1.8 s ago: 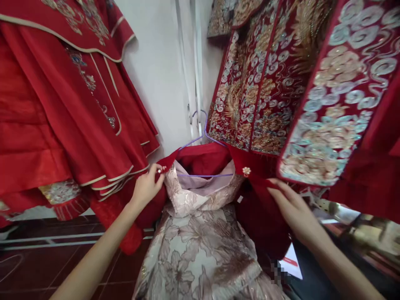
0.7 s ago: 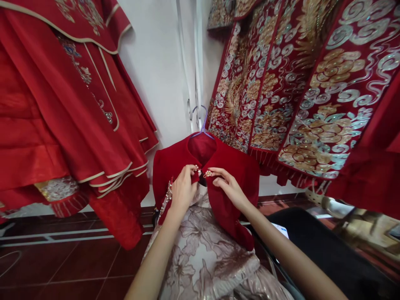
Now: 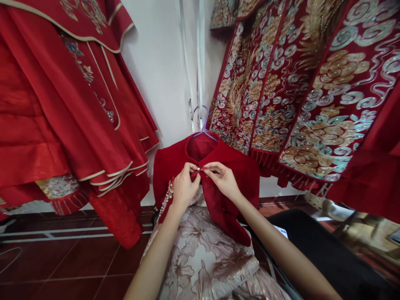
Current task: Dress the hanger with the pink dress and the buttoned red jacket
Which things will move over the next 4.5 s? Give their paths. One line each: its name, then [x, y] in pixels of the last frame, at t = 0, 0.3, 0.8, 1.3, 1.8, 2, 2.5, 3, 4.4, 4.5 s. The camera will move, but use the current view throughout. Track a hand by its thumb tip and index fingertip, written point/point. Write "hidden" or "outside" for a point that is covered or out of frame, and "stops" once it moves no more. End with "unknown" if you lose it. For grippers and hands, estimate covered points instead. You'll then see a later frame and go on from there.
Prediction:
red buttoned jacket: [214, 179] [212, 181] [211, 182] [212, 185] [209, 177] [210, 177] [205, 182] [206, 177] [205, 181] [205, 182]
left hand: [198, 175]/[197, 170] [199, 178]/[199, 172] [202, 175]/[202, 174] [203, 176]/[204, 177] [205, 178]/[205, 174] [203, 180]/[205, 176] [177, 185]/[171, 181] [177, 189]/[173, 183] [175, 198]/[174, 196] [176, 202]/[175, 198]
right hand: [206, 172]/[206, 169] [207, 171]/[206, 168] [206, 171]/[207, 168] [207, 173]/[209, 169] [211, 193]/[216, 171] [224, 190]/[222, 183] [199, 218]/[195, 209] [185, 190]/[182, 186] [202, 211]/[201, 207] [200, 215]/[198, 209]

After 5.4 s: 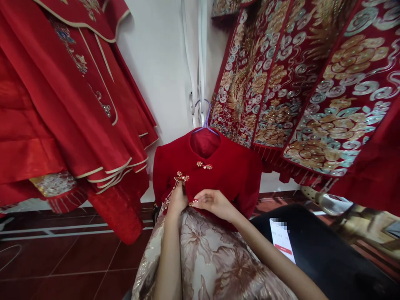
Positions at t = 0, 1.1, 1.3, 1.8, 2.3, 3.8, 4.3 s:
left hand: [190, 195]/[189, 185] [184, 192]/[183, 188] [185, 194]/[181, 191] [184, 194]/[182, 190] [183, 192]/[183, 190] [186, 196]/[181, 194] [186, 197]/[182, 195]
right hand: [193, 206]/[195, 201] [189, 190]/[189, 190] [188, 192]/[187, 190] [187, 190]/[186, 188] [187, 190]/[185, 187] [191, 217]/[187, 218] [191, 216]/[187, 218]

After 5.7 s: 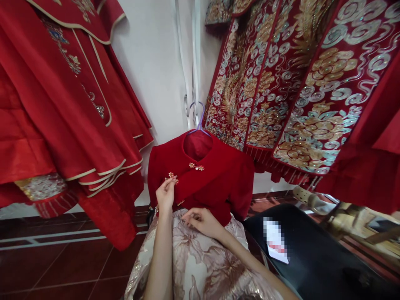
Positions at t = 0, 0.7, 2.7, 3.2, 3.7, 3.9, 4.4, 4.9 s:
pink floral dress: [193, 257] [193, 257] [198, 235] [198, 237] [196, 242] [196, 242] [198, 241] [196, 244]
purple wire hanger: [199, 129] [199, 129] [200, 141] [200, 142] [190, 144] [190, 144] [195, 145] [197, 145]
left hand: [174, 180]/[175, 177] [198, 170]/[199, 166] unknown
right hand: [186, 219]/[182, 220] [186, 220]/[181, 221] [236, 158]/[242, 155] [244, 159]/[242, 152] [246, 200]/[242, 201] [257, 192]/[253, 190] [262, 166]/[256, 156] [234, 153]/[236, 146]

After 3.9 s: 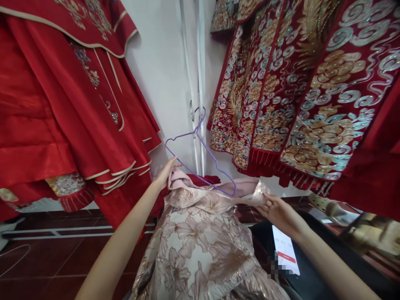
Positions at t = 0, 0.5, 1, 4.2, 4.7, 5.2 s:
red buttoned jacket: [201, 180] [201, 180] [201, 180] [244, 192] [213, 159] [213, 158]
pink floral dress: [200, 242] [201, 240] [200, 244] [201, 250] stops
purple wire hanger: [196, 146] [200, 147] [203, 147] [205, 139] stops
left hand: [177, 158]/[183, 167] [187, 168]/[190, 168] [196, 170]/[197, 173] [173, 175]/[174, 173] [163, 142]/[162, 140] [177, 164]/[177, 163]
right hand: [262, 196]/[259, 193] [267, 169]/[261, 159] [238, 156]/[242, 149] [244, 164]/[243, 163] [254, 153]/[251, 149] [229, 179]/[233, 174]

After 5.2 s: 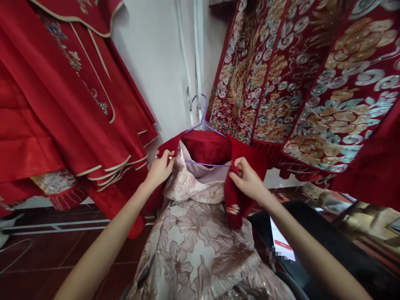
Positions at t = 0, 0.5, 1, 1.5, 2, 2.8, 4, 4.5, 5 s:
red buttoned jacket: [212, 152] [209, 165] [209, 174] [209, 174] [209, 174] [208, 170] stops
left hand: [174, 158]/[173, 157] [195, 162]/[193, 162] [195, 162]/[194, 158] [200, 161]/[199, 160] [201, 160]/[203, 160] [195, 167]/[202, 162] [182, 172]/[180, 169] [185, 193]/[177, 173] [173, 197]/[174, 195]
right hand: [229, 173]/[233, 168] [205, 175]/[207, 166] [204, 160]/[204, 156] [205, 157]/[202, 153] [204, 160]/[204, 150] [196, 198]/[187, 191] [184, 169]/[181, 168] [194, 191]/[188, 174] [207, 195]/[205, 193]

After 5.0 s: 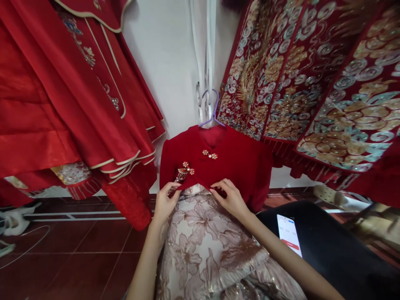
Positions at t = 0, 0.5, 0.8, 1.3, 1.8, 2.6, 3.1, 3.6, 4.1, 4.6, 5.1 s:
left hand: [181, 191]/[183, 188] [203, 193]/[206, 196] [198, 194]/[190, 190] [196, 193]/[193, 188] [195, 192]/[192, 187] [194, 190]/[191, 187] [194, 193]/[193, 189] [195, 193]/[192, 192] [185, 181]/[191, 187] [190, 171]/[191, 169] [207, 161]/[207, 159]
right hand: [216, 190]/[213, 188] [216, 193]/[214, 189] [213, 196]/[211, 190] [200, 193]/[201, 190] [197, 188]/[199, 188] [199, 189]/[196, 187] [203, 198]/[200, 188] [201, 200]/[199, 190] [201, 200]/[207, 196] [206, 200]/[212, 198] [209, 199]/[211, 202]

